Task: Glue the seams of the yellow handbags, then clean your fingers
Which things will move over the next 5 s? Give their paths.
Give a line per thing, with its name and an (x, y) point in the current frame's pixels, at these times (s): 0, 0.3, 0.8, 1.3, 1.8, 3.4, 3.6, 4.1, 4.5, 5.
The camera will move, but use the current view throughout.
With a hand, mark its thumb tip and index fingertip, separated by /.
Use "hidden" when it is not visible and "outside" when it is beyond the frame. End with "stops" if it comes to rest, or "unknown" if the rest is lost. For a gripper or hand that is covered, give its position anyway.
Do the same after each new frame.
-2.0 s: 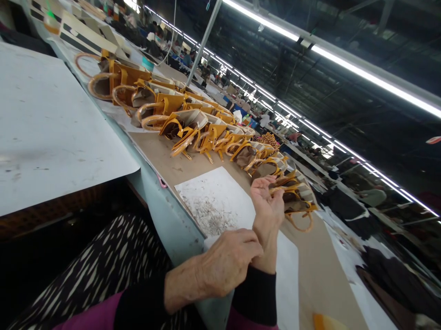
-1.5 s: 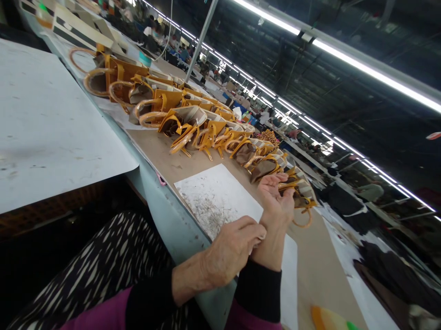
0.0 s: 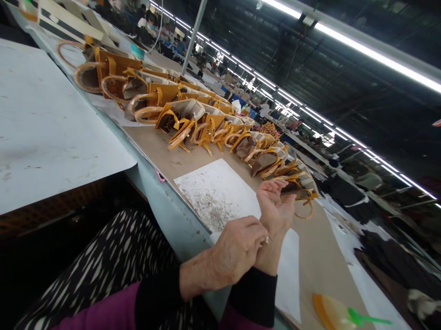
crumpled white wiping cloth: (265, 240) (268, 248) (267, 236) (268, 225) (270, 241) hidden hidden outside (294, 309) (263, 263)
left hand: (262, 237)/(265, 253) (263, 241)/(266, 256) (267, 234)/(271, 248) (263, 225)/(269, 237) (265, 235)/(271, 248) (290, 293)/(302, 319) (265, 301)/(278, 324) outside outside (273, 253)/(279, 271)
right hand: (292, 188)/(291, 186) (300, 191)/(295, 189) (298, 202)/(292, 189) (302, 201)/(290, 189) (303, 203)/(296, 190) unknown

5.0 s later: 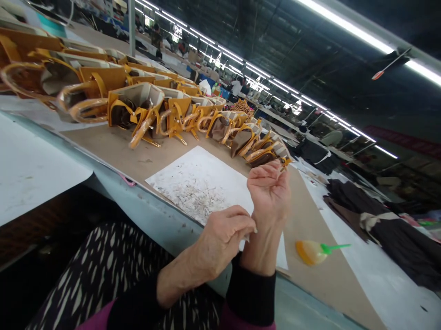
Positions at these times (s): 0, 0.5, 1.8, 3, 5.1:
crumpled white wiping cloth: (243, 241) (241, 219) hidden (184, 195) (193, 193)
left hand: (251, 229)/(258, 243) (246, 210)/(252, 222) (174, 180)/(172, 184) (178, 190)/(188, 197) (187, 197)/(199, 204)
right hand: (286, 167)/(283, 164) (276, 170)/(269, 164) (155, 210)/(155, 211) (192, 185)/(188, 182) (189, 203)/(172, 190)

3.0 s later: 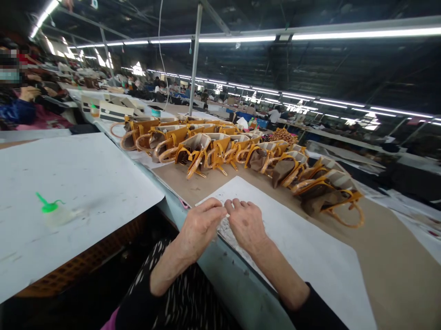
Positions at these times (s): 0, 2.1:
left hand: (223, 212)/(229, 219) (229, 221)/(238, 230)
right hand: (232, 211)/(229, 209) (230, 228)/(217, 214)

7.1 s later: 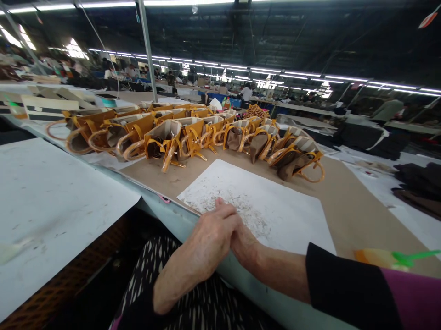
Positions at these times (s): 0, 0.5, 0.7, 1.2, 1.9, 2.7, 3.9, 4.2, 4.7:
crumpled white wiping cloth: hidden (202, 224) (224, 227) (275, 230) (255, 234) (261, 253) (231, 229) (229, 229) (234, 223)
left hand: (230, 223)/(238, 237) (205, 201)/(204, 207) (224, 205)/(223, 208) (279, 209)/(278, 208) (252, 215)/(257, 224) (276, 226)/(285, 236) (236, 203)/(238, 207) (232, 201)/(236, 206) (232, 210)/(235, 215)
right hand: (214, 218)/(209, 225) (216, 234)/(220, 250) (328, 168)/(323, 158) (319, 181)/(304, 168) (307, 185)/(280, 168) (271, 218)/(253, 193) (241, 212)/(243, 227) (234, 211)/(237, 224) (239, 209)/(241, 219)

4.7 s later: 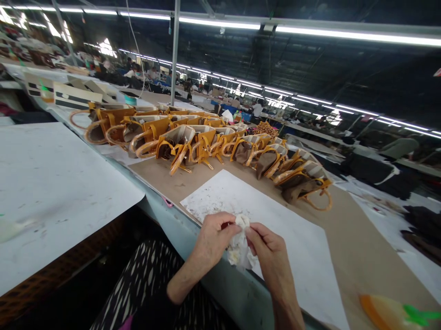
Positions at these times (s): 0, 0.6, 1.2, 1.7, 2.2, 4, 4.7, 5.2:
crumpled white wiping cloth: (240, 242) (237, 230) (241, 224) (230, 232) (230, 228) (269, 238) (238, 227) (241, 245)
left hand: (239, 228)/(242, 234) (236, 219)/(237, 220) (242, 227)/(241, 231) (228, 217)/(224, 229) (226, 213)/(227, 215) (222, 225)/(221, 202) (235, 227)/(235, 229) (234, 229)/(232, 232)
right hand: (248, 228)/(247, 239) (243, 231)/(240, 227) (249, 224)/(252, 220) (258, 225)/(259, 218) (249, 227)/(248, 223) (271, 224)/(269, 229) (269, 225)/(260, 228) (255, 232)/(248, 220)

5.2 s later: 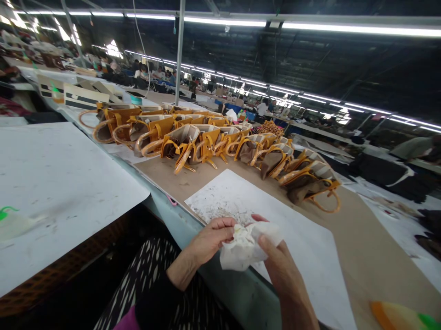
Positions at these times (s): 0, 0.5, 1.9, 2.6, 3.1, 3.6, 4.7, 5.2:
left hand: (240, 229)/(237, 232) (236, 219)/(238, 232) (236, 225)/(242, 231) (233, 222)/(228, 239) (233, 220)/(233, 233) (239, 228)/(237, 243) (237, 233)/(245, 237) (237, 235)/(244, 230)
right hand: (260, 233)/(253, 221) (257, 230)/(253, 224) (262, 239)/(256, 229) (260, 231)/(258, 238) (261, 232)/(258, 223) (256, 232)/(251, 234) (256, 233)/(252, 221) (261, 229)/(258, 227)

